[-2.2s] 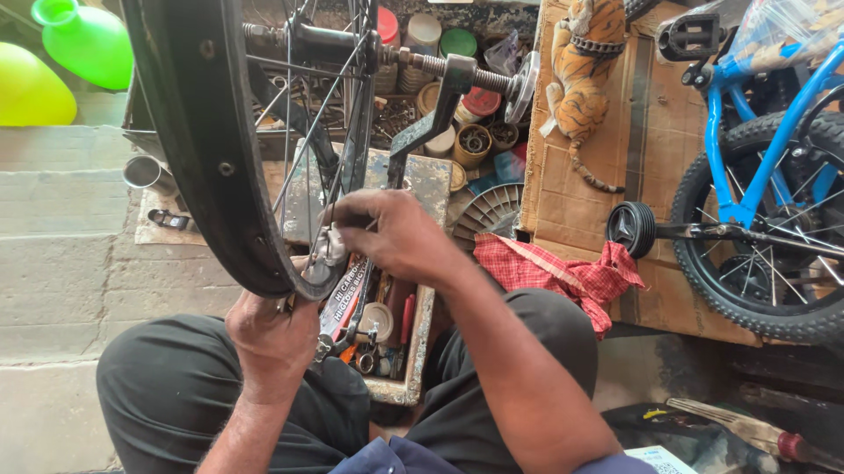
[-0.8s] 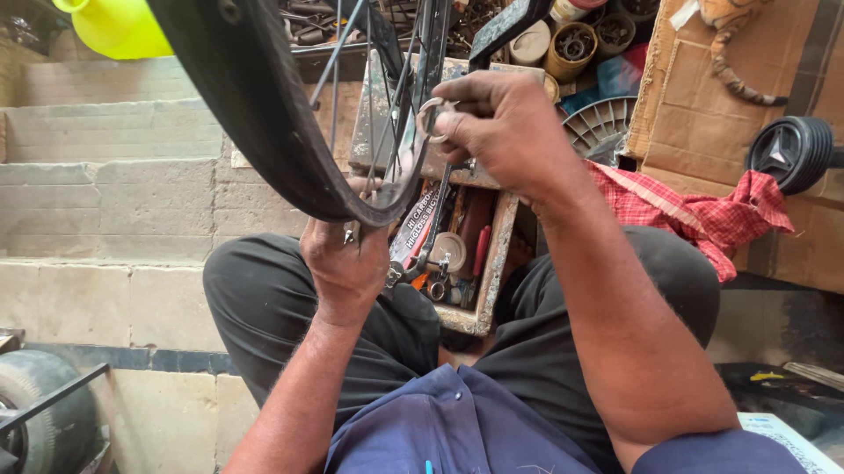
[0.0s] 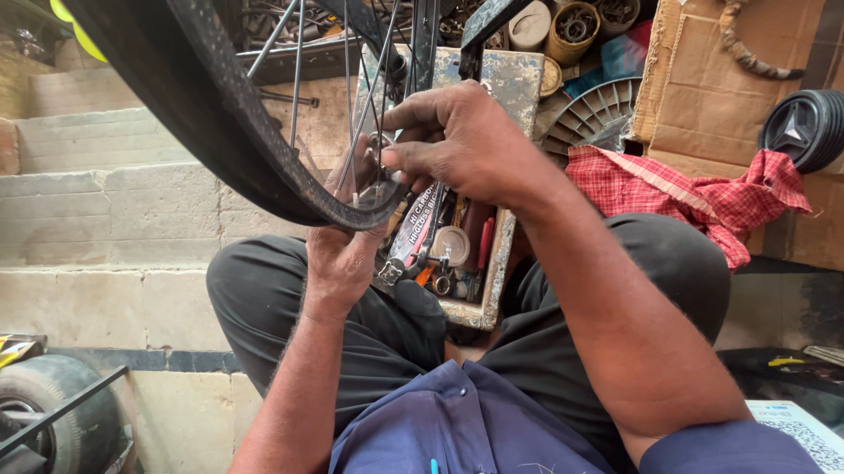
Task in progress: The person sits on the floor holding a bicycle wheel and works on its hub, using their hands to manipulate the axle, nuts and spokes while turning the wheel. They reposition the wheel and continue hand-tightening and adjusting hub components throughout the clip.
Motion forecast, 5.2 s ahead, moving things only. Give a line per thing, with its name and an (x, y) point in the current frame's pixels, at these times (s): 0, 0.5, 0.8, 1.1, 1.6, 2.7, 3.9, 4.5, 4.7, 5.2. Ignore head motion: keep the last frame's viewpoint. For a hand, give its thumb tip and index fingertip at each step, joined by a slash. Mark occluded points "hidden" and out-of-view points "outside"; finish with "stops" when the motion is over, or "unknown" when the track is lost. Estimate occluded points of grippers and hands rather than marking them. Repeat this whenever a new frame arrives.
black spoked bicycle wheel: (231, 112) (222, 107) (225, 104) (221, 105) (222, 103) (248, 113) (274, 85) (297, 106) (289, 112) (249, 109)
round silver spoke wrench: (377, 153) (380, 152) (379, 156) (378, 155) (379, 153) (390, 151) (394, 156) (413, 113) (401, 154) (389, 160)
left hand: (387, 207)/(358, 144) (381, 205)/(358, 155) (386, 210)/(373, 179) (381, 207)/(368, 183) (374, 207)/(364, 184) (375, 205)/(370, 185) (381, 203)/(374, 183) (386, 199)/(376, 179) stops
right hand: (388, 158)/(380, 126) (392, 164)/(383, 128) (394, 169)/(380, 130) (396, 154)/(380, 134) (369, 167)/(372, 154) (399, 150)/(379, 132) (398, 146)/(384, 127) (421, 123)/(415, 93) (417, 158)/(404, 125) (404, 169)/(378, 137)

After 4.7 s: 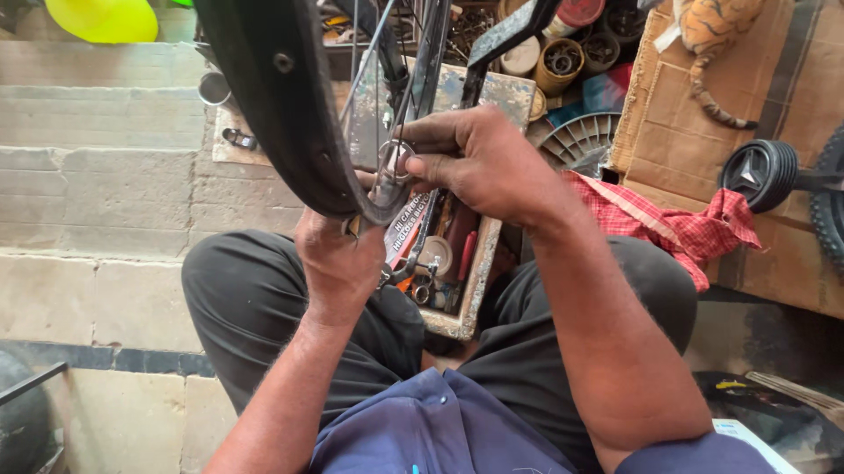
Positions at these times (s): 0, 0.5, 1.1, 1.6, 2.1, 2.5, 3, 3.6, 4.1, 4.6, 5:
black spoked bicycle wheel: (290, 105) (249, 98) (212, 80) (216, 91) (243, 93) (226, 93) (241, 96) (239, 98) (239, 101) (245, 103) (253, 104)
round silver spoke wrench: (397, 159) (386, 164) (397, 150) (378, 156) (377, 158) (384, 155) (377, 160) (390, 145) (413, 132) (378, 161) (391, 158)
left hand: (383, 200)/(375, 179) (377, 195)/(372, 175) (377, 198)/(369, 177) (382, 198)/(363, 154) (381, 200)/(374, 170) (387, 200)/(342, 135) (384, 203)/(321, 129) (389, 204)/(353, 147) (371, 205)/(358, 174) (375, 199)/(355, 176) (374, 202)/(343, 173)
right hand: (413, 165)/(402, 132) (400, 174)/(376, 140) (403, 147)/(399, 111) (390, 157)/(380, 131) (394, 159)/(392, 135) (396, 153)/(392, 134) (390, 168)/(386, 135) (401, 136)/(398, 111) (425, 132)/(421, 102) (377, 157)/(378, 139) (392, 162)/(383, 141)

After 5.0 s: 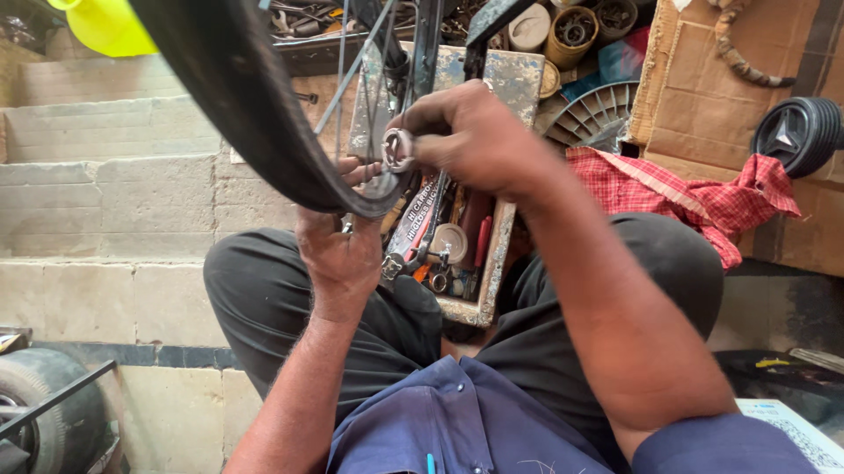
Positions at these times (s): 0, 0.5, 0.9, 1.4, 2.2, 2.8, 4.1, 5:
black spoked bicycle wheel: (257, 105) (263, 109) (265, 111) (253, 111) (268, 110) (281, 111) (274, 117) (272, 131)
round silver spoke wrench: (397, 149) (399, 151) (392, 149) (409, 134) (390, 145) (396, 157) (391, 146) (404, 131)
left hand: (383, 193)/(350, 167) (380, 194)/(347, 170) (382, 194)/(347, 172) (373, 199)/(349, 179) (363, 127)/(374, 114) (391, 122)/(392, 116) (391, 129)/(395, 127) (373, 70)/(396, 96)
right hand: (398, 152)/(388, 132) (403, 153)/(391, 130) (394, 156)/(377, 132) (406, 127)/(402, 113) (403, 145)/(401, 123) (411, 161)/(401, 136) (399, 149)/(390, 132) (416, 138)/(412, 115)

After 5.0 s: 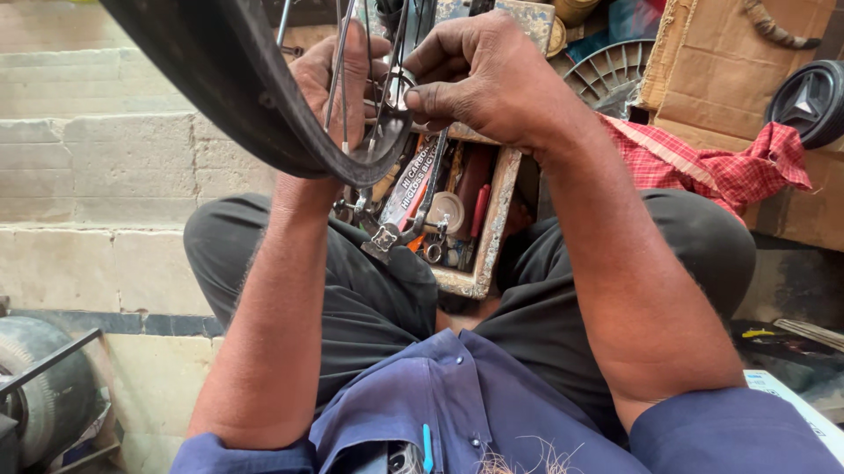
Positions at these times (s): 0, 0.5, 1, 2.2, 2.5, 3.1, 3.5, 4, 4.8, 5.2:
black spoked bicycle wheel: (251, 86) (268, 87) (260, 84) (269, 73) (258, 79) (231, 78) (229, 78) (260, 81) (239, 83) (264, 84)
round silver spoke wrench: (398, 90) (389, 101) (396, 104) (405, 89) (392, 100) (415, 83) (382, 94) (385, 99) (384, 99) (393, 109)
left hand: (365, 14)/(390, 48) (384, 52)/(374, 46) (366, 40)/(393, 69) (424, 92)/(401, 75) (362, 53)/(360, 33) (355, 61)/(364, 40) (357, 60)/(380, 42) (357, 59)/(388, 59) (359, 62)/(370, 57) (393, 78)/(377, 66)
right hand: (412, 97)/(407, 71) (392, 120)/(390, 86) (406, 106)/(397, 65) (408, 111)/(407, 79) (405, 107)/(391, 70) (422, 88)/(412, 54) (395, 103)/(382, 60) (391, 111)/(379, 63) (398, 93)/(387, 66) (411, 119)/(407, 49)

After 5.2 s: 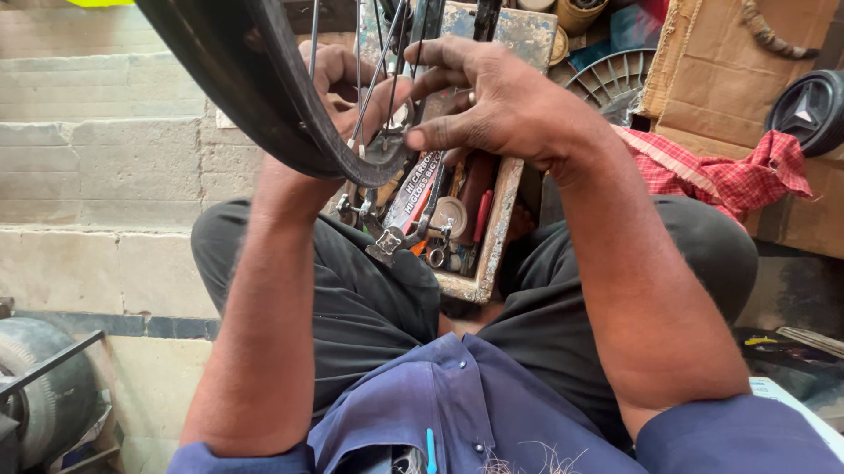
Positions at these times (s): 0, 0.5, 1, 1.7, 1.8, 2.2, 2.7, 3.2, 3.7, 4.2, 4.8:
black spoked bicycle wheel: (274, 90) (225, 86) (234, 85) (235, 85) (239, 85) (248, 84) (250, 89) (253, 89) (265, 89) (273, 93) (261, 94)
round silver spoke wrench: (400, 115) (394, 106) (391, 114) (390, 113) (387, 112) (409, 99) (399, 100) stops
left hand: (400, 84)/(384, 72) (380, 88)/(373, 80) (398, 88)/(385, 84) (389, 80)/(374, 67) (381, 71)/(372, 45) (373, 55)/(385, 55) (376, 57)/(393, 84) (377, 62)/(380, 42) (379, 67)/(374, 35) (375, 62)/(399, 47) (378, 61)/(369, 35)
right hand: (417, 124)/(413, 56) (393, 120)/(393, 81) (390, 116)/(397, 93) (400, 122)/(404, 110) (400, 107)/(400, 99) (409, 96)/(412, 70) (405, 102)/(401, 90) (406, 102)/(401, 79) (412, 109)/(398, 82) (426, 103)/(410, 88) (401, 98)/(397, 80)

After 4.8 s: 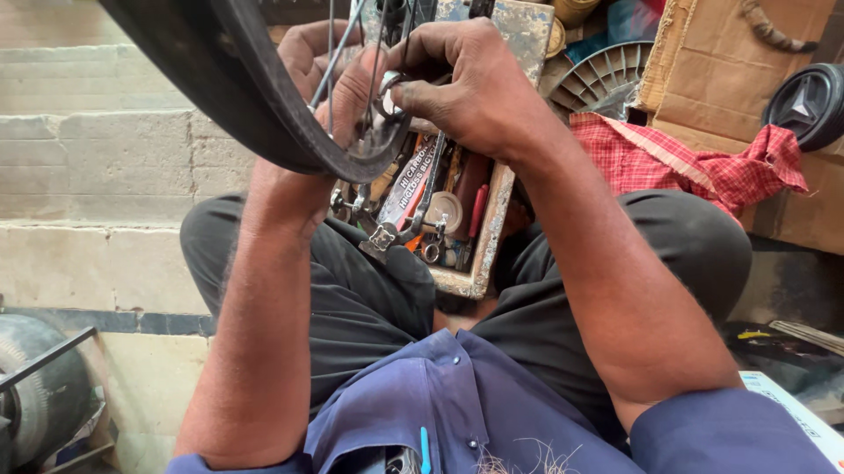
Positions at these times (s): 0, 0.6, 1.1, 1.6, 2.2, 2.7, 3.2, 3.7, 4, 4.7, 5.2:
black spoked bicycle wheel: (248, 87) (260, 87) (258, 85) (240, 83) (229, 84) (251, 88) (266, 88) (225, 84) (231, 86) (233, 87) (238, 82)
round silver spoke wrench: (392, 96) (400, 100) (391, 94) (393, 93) (376, 93) (380, 90) (384, 90) (380, 100) (406, 57) (386, 90) (381, 101)
left hand: (369, 53)/(360, 26) (367, 60)/(370, 28) (362, 58)/(355, 23) (337, 48)/(367, 45) (362, 50)/(391, 76) (368, 52)/(390, 64) (371, 49)/(391, 62) (370, 88)/(360, 54) (359, 74)/(344, 32) (362, 39)/(390, 60) (371, 51)/(367, 48)
right hand: (394, 91)/(390, 72) (399, 86)/(401, 72) (406, 91)/(386, 56) (401, 87)/(399, 69) (380, 97)/(381, 66) (389, 98)/(381, 58) (381, 104)/(388, 63) (388, 91)/(403, 75) (400, 63)/(401, 39) (392, 105)/(386, 67) (390, 118)/(394, 84)

